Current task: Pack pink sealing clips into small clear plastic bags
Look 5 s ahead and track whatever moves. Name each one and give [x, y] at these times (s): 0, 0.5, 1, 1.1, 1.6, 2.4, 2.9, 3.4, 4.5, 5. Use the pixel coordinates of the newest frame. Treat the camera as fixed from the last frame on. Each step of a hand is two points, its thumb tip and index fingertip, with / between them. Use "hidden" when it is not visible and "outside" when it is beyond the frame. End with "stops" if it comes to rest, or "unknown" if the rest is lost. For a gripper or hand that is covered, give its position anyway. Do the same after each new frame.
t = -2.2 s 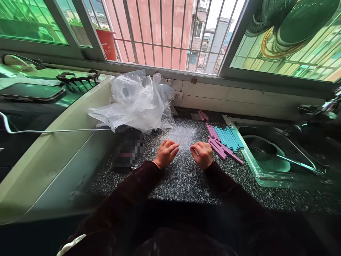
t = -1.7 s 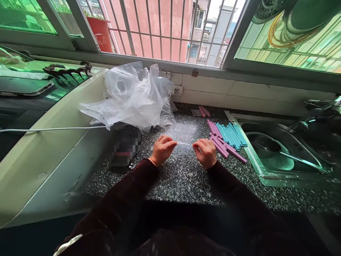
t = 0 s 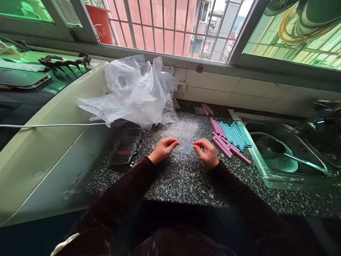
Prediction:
small clear plastic bag: [186, 147] [186, 151] [190, 150] [190, 151] [189, 150] [190, 151] [190, 153] [187, 143] [187, 157] [186, 157]
left hand: [181, 143]/[179, 146] [184, 145]/[181, 150] [185, 151]/[184, 151] [185, 150]/[184, 150] [183, 148]/[184, 149] [186, 150]/[182, 154] [188, 152]/[182, 157] [182, 143]/[180, 147] [185, 152]/[182, 154] [184, 151]/[181, 152]
right hand: [194, 145]/[194, 147] [191, 149]/[191, 149] [196, 145]/[196, 149] [196, 145]/[196, 149] [195, 146]/[196, 150] [196, 146]/[196, 149] [194, 146]/[194, 148] [191, 147]/[193, 149] [193, 149]/[194, 153] [190, 151]/[192, 155]

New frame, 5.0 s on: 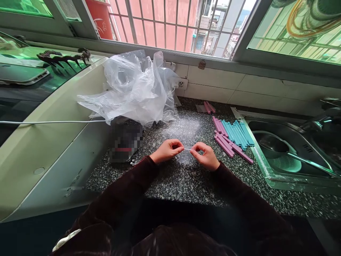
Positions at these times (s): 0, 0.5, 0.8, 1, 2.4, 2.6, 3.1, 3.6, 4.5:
small clear plastic bag: [186, 156] [186, 157] [186, 157] [186, 157] [185, 155] [185, 155] [187, 152] [184, 148] [181, 148]
pink sealing clip: [242, 154] [242, 154] [242, 154] [242, 154] [242, 154] [242, 154] [242, 154] [240, 151] [234, 144]
left hand: [184, 149]/[182, 151] [186, 150]/[182, 152] [185, 149]/[182, 151] [185, 150]/[182, 152] [183, 148]/[181, 150] [183, 148]/[181, 150] [185, 150]/[182, 153] [182, 146]/[179, 148] [179, 143]/[175, 145]
right hand: [191, 150]/[193, 154] [190, 150]/[191, 153] [192, 149]/[192, 153] [191, 149]/[192, 153] [191, 148]/[192, 151] [191, 149]/[192, 152] [191, 147]/[192, 149] [244, 150]/[247, 150] [240, 150]/[241, 150]

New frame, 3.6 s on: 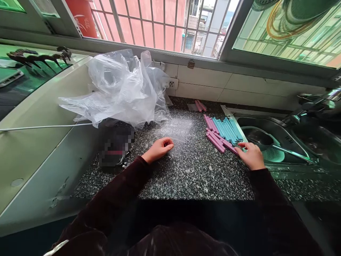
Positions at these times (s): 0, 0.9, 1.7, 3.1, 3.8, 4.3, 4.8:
pink sealing clip: [230, 146] [225, 140] [175, 139] [179, 141] stops
left hand: [175, 145]/[172, 147] [172, 142]/[168, 145] [172, 144]/[175, 143] [178, 144]/[177, 144] [171, 137]/[176, 147] stops
right hand: [234, 145]/[237, 145] [230, 145]/[231, 146] [183, 141]/[185, 143] [183, 144]/[184, 144] stops

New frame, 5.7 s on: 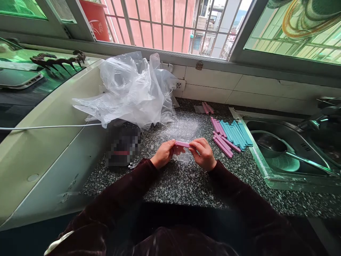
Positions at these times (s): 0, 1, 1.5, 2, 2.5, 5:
small clear plastic bag: [182, 154] [180, 152] [179, 151] [179, 149] [175, 148] [171, 147]
pink sealing clip: [183, 144] [186, 143] [190, 143] [193, 142] [197, 140] [192, 142]
left hand: [177, 139]/[182, 148] [178, 139]/[182, 147] [177, 137]/[180, 145] [175, 135]/[179, 143] [171, 133]/[174, 141] [165, 130]/[169, 142]
right hand: [190, 148]/[188, 146] [193, 146]/[192, 144] [198, 144]/[197, 141] [202, 141]/[202, 140] [208, 140]/[207, 138] [247, 136]/[244, 120]

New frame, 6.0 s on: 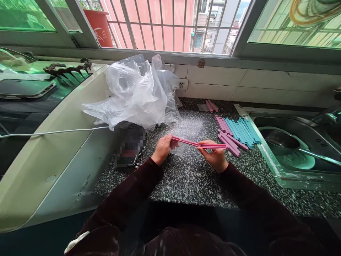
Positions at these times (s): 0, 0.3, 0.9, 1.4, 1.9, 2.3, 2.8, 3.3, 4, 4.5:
small clear plastic bag: [177, 148] [179, 144] [185, 147] [185, 147] [183, 149] [183, 149] [183, 150] [184, 151] [185, 154] [185, 155]
pink sealing clip: [198, 145] [200, 145] [202, 142] [199, 145] [199, 146] [198, 146] [197, 145] [194, 146] [190, 145] [189, 144]
left hand: [174, 132]/[177, 143] [176, 134]/[178, 142] [185, 143]/[184, 145] [186, 143]/[184, 148] [183, 142]/[184, 144] [184, 142]/[182, 145] [183, 142]/[179, 145] [185, 144]/[179, 147] stops

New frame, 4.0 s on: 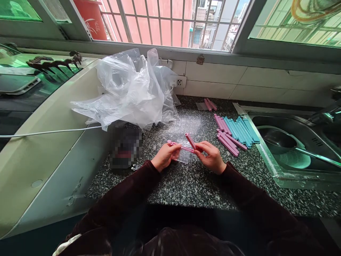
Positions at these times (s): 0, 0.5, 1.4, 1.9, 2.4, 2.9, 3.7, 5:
small clear plastic bag: [182, 154] [183, 156] [182, 155] [184, 156] [184, 156] [184, 154] [188, 154] [189, 154]
left hand: [184, 145]/[178, 148] [185, 144]/[179, 148] [181, 141]/[180, 148] [183, 148]/[183, 149] [186, 149]/[183, 151] [181, 140]/[174, 148] [186, 150]/[182, 149] [187, 152]/[182, 155]
right hand: [195, 151]/[192, 146] [194, 151]/[191, 147] [194, 151]/[190, 148] [194, 151]/[189, 147] [194, 152]/[189, 148] [194, 152]/[188, 148] [195, 150]/[196, 151] [198, 148]/[199, 150]

